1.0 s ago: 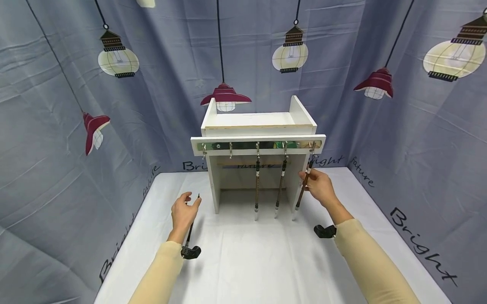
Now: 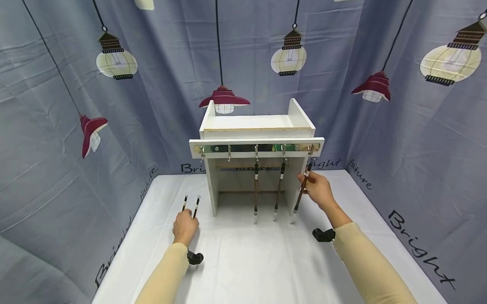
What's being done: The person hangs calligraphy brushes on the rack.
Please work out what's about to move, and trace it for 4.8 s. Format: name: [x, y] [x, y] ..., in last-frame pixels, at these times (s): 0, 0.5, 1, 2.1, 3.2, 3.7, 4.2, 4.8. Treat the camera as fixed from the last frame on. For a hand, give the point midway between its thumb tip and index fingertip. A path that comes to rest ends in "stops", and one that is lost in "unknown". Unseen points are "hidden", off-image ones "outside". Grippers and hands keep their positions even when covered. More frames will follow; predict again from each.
brown calligraphy brush with dark ends: [193, 221] [192, 221] [193, 217] [192, 205] [211, 196] [227, 198] stops
left hand: [199, 216] [199, 218] [200, 210] [196, 194] [216, 188] [233, 192] stops

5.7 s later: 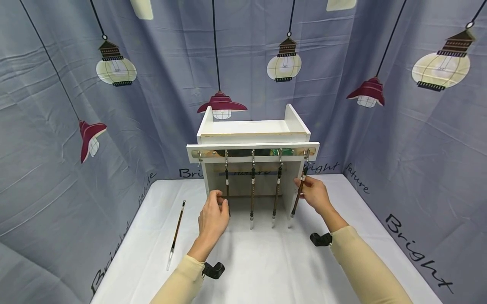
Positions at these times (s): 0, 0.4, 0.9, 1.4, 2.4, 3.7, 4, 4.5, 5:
brown calligraphy brush with dark ends: [177, 232] [177, 232] [177, 232] [177, 232] [178, 224] [182, 213] [183, 209] [187, 203] [194, 200]
left hand: [230, 197] [202, 207] [186, 214] [186, 216] [185, 220] [185, 204] [187, 199] [190, 192] [195, 191]

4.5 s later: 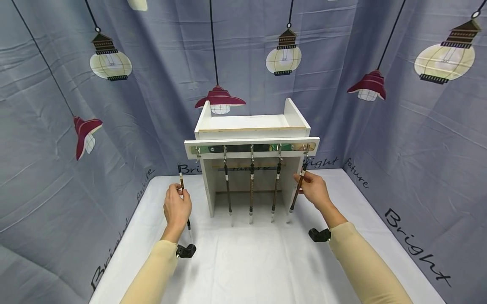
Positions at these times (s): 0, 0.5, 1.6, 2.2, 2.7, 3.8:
brown calligraphy brush with dark ends: [185, 201] [190, 199] [200, 194] [201, 194] [202, 192] [204, 190]
left hand: [189, 188] [194, 188] [206, 190] stops

